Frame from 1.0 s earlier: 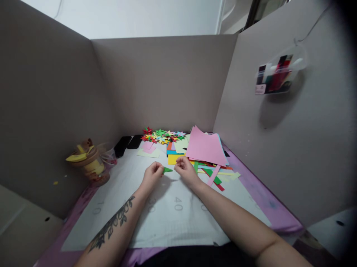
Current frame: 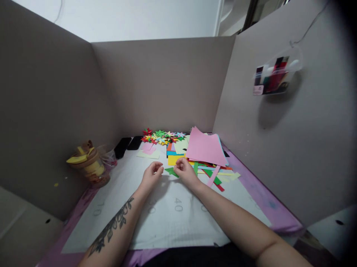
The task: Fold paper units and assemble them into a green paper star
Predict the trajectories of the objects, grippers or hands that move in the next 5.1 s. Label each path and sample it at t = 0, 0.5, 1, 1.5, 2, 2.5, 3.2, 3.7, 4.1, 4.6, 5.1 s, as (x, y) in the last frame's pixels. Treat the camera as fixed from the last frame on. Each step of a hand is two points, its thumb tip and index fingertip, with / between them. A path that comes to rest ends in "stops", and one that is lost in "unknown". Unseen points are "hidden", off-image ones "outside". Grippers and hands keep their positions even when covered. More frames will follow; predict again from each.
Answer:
green folded paper unit: (171, 172) (171, 173) (168, 174) (168, 174) (168, 175) (169, 174) (170, 171) (168, 177) (168, 175) (163, 152) hidden
left hand: (163, 168)/(163, 166) (164, 170)/(164, 174) (169, 174)/(168, 178) (169, 175)/(168, 178) (167, 172)/(166, 170) (169, 174)/(168, 174) (167, 173)/(166, 169) (164, 170)/(163, 165) (165, 173)/(165, 167) (159, 171)/(160, 168) (162, 174)/(164, 173)
right hand: (175, 167)/(177, 164) (174, 169)/(176, 165) (172, 172)/(173, 167) (172, 172)/(173, 168) (169, 175)/(171, 172) (173, 171)/(175, 168) (174, 169)/(176, 166) (171, 175)/(172, 168) (169, 173)/(170, 166) (164, 150)/(162, 149) (161, 153)/(160, 150)

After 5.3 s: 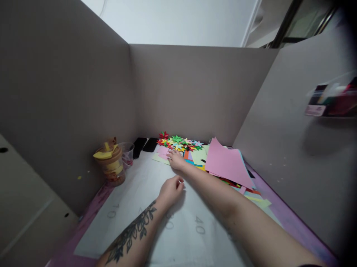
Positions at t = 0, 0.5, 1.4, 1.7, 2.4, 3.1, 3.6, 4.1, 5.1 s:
small pink paper square: (163, 152) (162, 150) (186, 185) (187, 183) (192, 184) stops
left hand: (181, 185)/(183, 184) (180, 185)/(184, 183) (187, 181)/(184, 175) (193, 184)/(190, 181) (193, 184)/(186, 188) (195, 185)/(188, 189) (194, 185)/(187, 189) (193, 185)/(187, 187) (194, 186)/(188, 179)
right hand: (169, 158)/(167, 155) (164, 152)/(162, 149) (197, 187)/(191, 185) (195, 182)/(198, 184) (197, 182)/(202, 186) (197, 181)/(202, 182) stops

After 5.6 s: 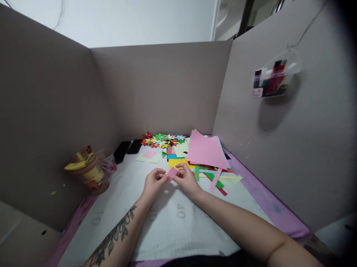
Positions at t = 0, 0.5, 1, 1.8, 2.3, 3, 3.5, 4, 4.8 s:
small pink paper square: (172, 174) (170, 176) (169, 176) (172, 173) (171, 173) (175, 183) (167, 178) (167, 187) (166, 186)
left hand: (170, 176)/(165, 174) (170, 180)/(168, 173) (170, 180)/(167, 174) (171, 180)/(166, 173) (169, 182)/(166, 174) (170, 181)/(168, 170) (162, 180)/(161, 172) (164, 200)/(171, 197) (164, 202)/(170, 199)
right hand: (172, 176)/(176, 169) (174, 175)/(179, 169) (171, 178)/(174, 180) (171, 177)/(174, 180) (185, 164)/(184, 165) (182, 179)/(175, 176) (174, 186)/(171, 189) (174, 191)/(173, 194) (171, 186)/(171, 188)

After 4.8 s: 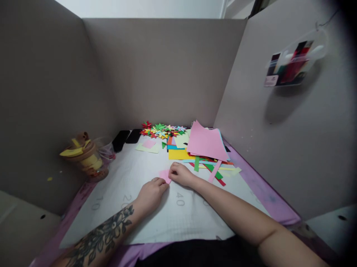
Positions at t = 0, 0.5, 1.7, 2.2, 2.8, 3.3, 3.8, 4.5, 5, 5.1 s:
right hand: (170, 175)/(170, 177) (170, 175)/(170, 178) (175, 182)/(167, 185) (177, 184)/(168, 188) (177, 184)/(167, 187) (177, 184)/(168, 186) (179, 183)/(168, 181) (172, 185)/(160, 182) (179, 182)/(172, 187) (179, 181)/(172, 185)

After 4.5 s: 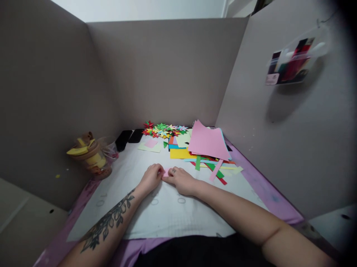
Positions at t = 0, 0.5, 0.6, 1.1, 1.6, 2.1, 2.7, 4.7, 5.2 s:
small pink paper square: (166, 175) (168, 175) (168, 175) (175, 166) (170, 172) (165, 168) (167, 174) stops
left hand: (161, 174)/(163, 173) (160, 174)/(163, 174) (160, 174)/(163, 174) (156, 167)/(158, 166) (167, 173)/(168, 173) (164, 171)/(160, 168) (152, 166)/(154, 165) unknown
right hand: (174, 183)/(162, 180) (180, 181)/(173, 185) (180, 180)/(173, 184) (180, 162)/(180, 168) (174, 170)/(170, 164) (168, 174)/(164, 175) (170, 176)/(169, 178) (171, 173)/(171, 174) (171, 174)/(171, 175)

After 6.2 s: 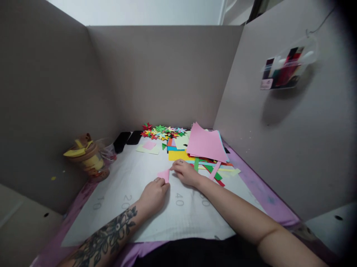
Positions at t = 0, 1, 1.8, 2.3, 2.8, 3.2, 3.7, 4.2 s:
left hand: (165, 191)/(168, 191) (161, 179)/(164, 178) (166, 176)/(164, 177) (164, 175)/(163, 176) (164, 174)/(163, 176) (164, 174)/(164, 176) (164, 174)/(164, 176) (161, 169)/(157, 167)
right hand: (177, 171)/(170, 170) (174, 180)/(166, 182) (174, 186)/(166, 187) (175, 183)/(166, 185) (173, 185)/(166, 187) (175, 183)/(167, 187) (175, 184)/(166, 187) (174, 186)/(166, 187)

